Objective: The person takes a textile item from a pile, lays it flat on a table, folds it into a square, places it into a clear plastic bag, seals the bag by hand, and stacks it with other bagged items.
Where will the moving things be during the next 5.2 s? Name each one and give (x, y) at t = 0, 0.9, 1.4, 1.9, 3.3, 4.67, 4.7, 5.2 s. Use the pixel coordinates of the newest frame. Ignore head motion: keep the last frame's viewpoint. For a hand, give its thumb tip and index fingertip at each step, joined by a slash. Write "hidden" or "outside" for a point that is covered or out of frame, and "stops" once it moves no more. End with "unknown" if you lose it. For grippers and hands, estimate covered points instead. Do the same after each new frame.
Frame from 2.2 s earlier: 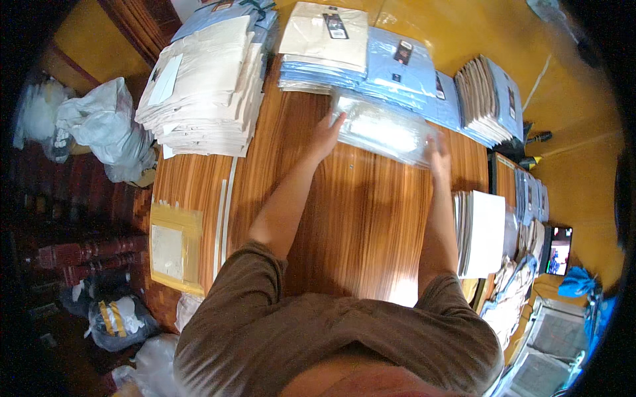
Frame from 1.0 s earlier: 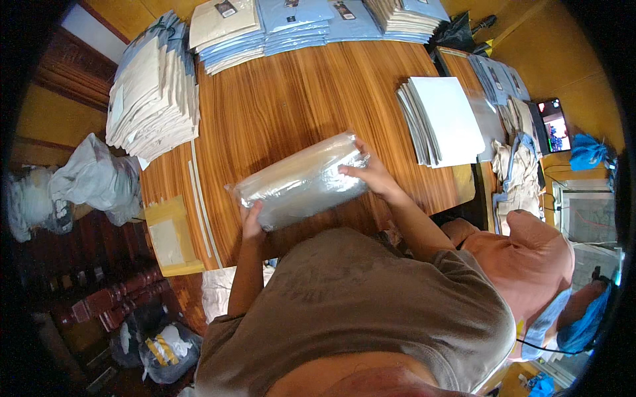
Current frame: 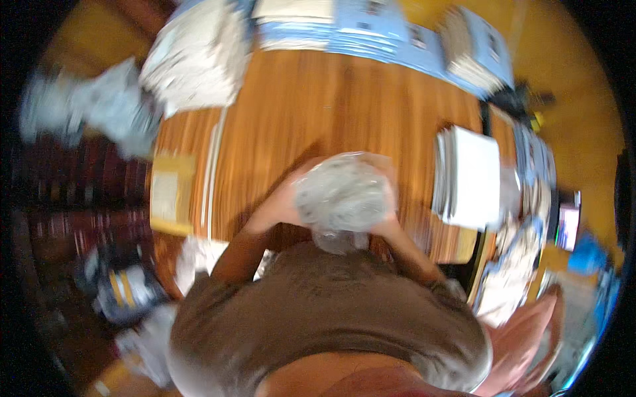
pack of clear plastic bags: (341, 197) (169, 198) (182, 206) (172, 192) (165, 190) stops
folded beige garment with navy tag: (187, 45) (187, 45) (187, 45) (187, 45) (266, 66) (307, 198) (309, 198) (323, 199)
left hand: (321, 227)/(326, 165) (205, 216)/(205, 208) (174, 210)/(167, 214) (157, 183)/(152, 179) (225, 81)/(233, 55) (277, 205)/(275, 202) (276, 205)/(275, 203) (266, 221)/(266, 226)
right hand: (342, 225)/(358, 171) (295, 208)/(298, 188) (229, 187)/(227, 166) (207, 174)/(207, 162) (298, 71)/(319, 64) (354, 185)/(365, 176) (356, 189)/(367, 179) (360, 213)/(367, 211)

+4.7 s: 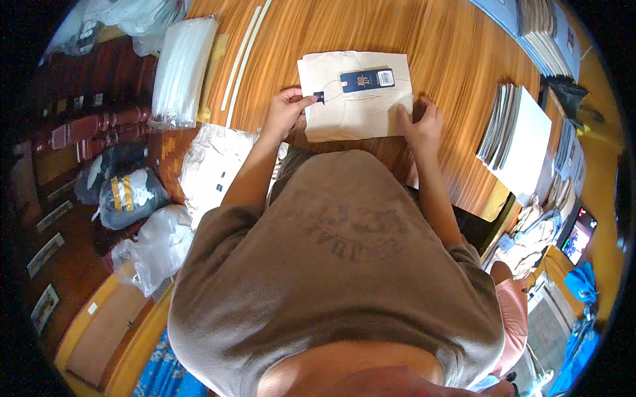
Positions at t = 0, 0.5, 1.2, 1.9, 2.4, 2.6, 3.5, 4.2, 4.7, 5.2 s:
pack of clear plastic bags: (184, 72) (184, 72) (184, 72) (184, 72) (184, 72) (184, 72) (184, 72) (195, 69) (206, 68) (206, 65)
folded beige garment with navy tag: (356, 96) (371, 102) (372, 103) (377, 94) stops
left hand: (314, 98)/(313, 96) (299, 113)/(297, 120) (318, 133)/(314, 129) (322, 129)/(324, 121) (327, 116)/(328, 122) (328, 117)/(328, 126) (328, 134)/(319, 141) (173, 110)/(173, 107) (210, 85)/(200, 66) (250, 76)/(260, 59)
right hand: (408, 103)/(422, 96) (406, 129)/(412, 130) (389, 155)/(390, 161) (391, 159)/(396, 156) (394, 142)/(391, 143) (394, 141)/(394, 142) (402, 141)/(413, 151) (198, 142)/(200, 137) (264, 80)/(267, 83) (264, 75)/(266, 82)

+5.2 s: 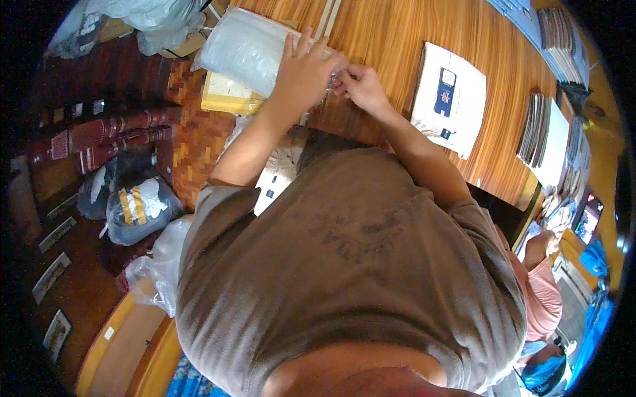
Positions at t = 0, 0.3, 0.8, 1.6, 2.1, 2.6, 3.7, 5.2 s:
single clear plastic bag: hidden hidden hidden (360, 63) (434, 131) (478, 105) (450, 37) (454, 72)
left hand: (328, 71)/(341, 53) (326, 63)/(339, 49) (344, 76)/(342, 62) (405, 113)/(413, 100) (396, 115)/(400, 63) (456, 66)/(450, 65) (417, 54)/(410, 53) (416, 85)/(416, 80)
right hand: (337, 71)/(334, 78) (342, 69)/(346, 77) (352, 72)/(347, 69) (345, 78)/(345, 60) (424, 97)/(400, 92) (510, 154)/(486, 123) (472, 84)/(467, 87) (435, 112)/(444, 98)

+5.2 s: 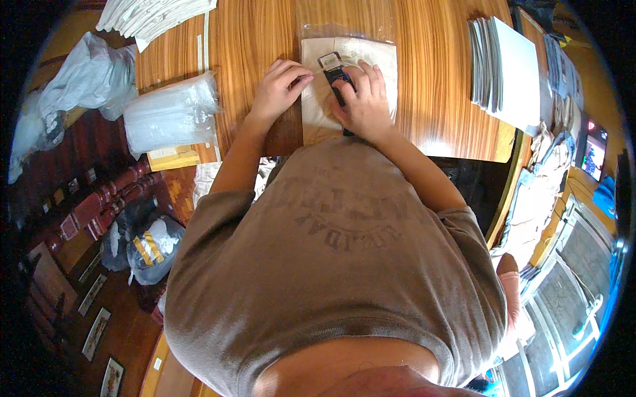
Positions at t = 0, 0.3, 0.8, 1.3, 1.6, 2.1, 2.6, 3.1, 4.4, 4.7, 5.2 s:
folded beige garment with navy tag: (349, 89) (348, 91) (343, 80) (339, 50) (342, 62) (384, 80) (318, 43) (324, 29) (338, 48) stops
single clear plastic bag: (348, 42) (348, 49) (343, 77) (342, 54) (344, 65) (392, 82) (330, 50) (327, 41) (341, 59) stops
left hand: (308, 78)/(308, 72) (305, 92)/(305, 88) (349, 129)/(342, 118) (404, 143)/(406, 133) (346, 135)/(355, 98) (317, 53)/(325, 43) (370, 70)/(369, 47) (368, 73)/(382, 55) (366, 91)/(398, 78) (363, 88)/(398, 80) (369, 90)/(398, 81)
right hand: (336, 98)/(337, 80) (396, 87)/(396, 80) (393, 125)/(393, 124) (364, 78)/(373, 79) (370, 93)/(367, 108) (410, 118)/(439, 90) (345, 120)/(332, 126) (386, 96)/(391, 86) (376, 120)/(378, 109) (361, 121)/(357, 112) (349, 127)/(345, 117)

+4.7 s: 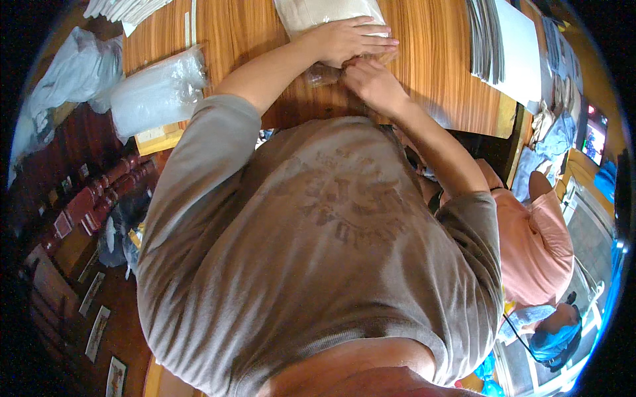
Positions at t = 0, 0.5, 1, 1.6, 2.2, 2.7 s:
single clear plastic bag: (334, 28) (336, 29) (338, 30) (338, 37) (335, 45) (327, 24)
left hand: (356, 57)/(393, 48) (363, 59)/(393, 51) (356, 64)/(395, 54) (366, 66)/(393, 52) (322, 116)/(318, 79) (278, 35)/(283, 34)
right hand: (354, 90)/(350, 81) (342, 96)/(338, 86) (338, 91)/(345, 75) (346, 114)/(332, 104) (394, 86)/(394, 80) (383, 18)/(384, 18)

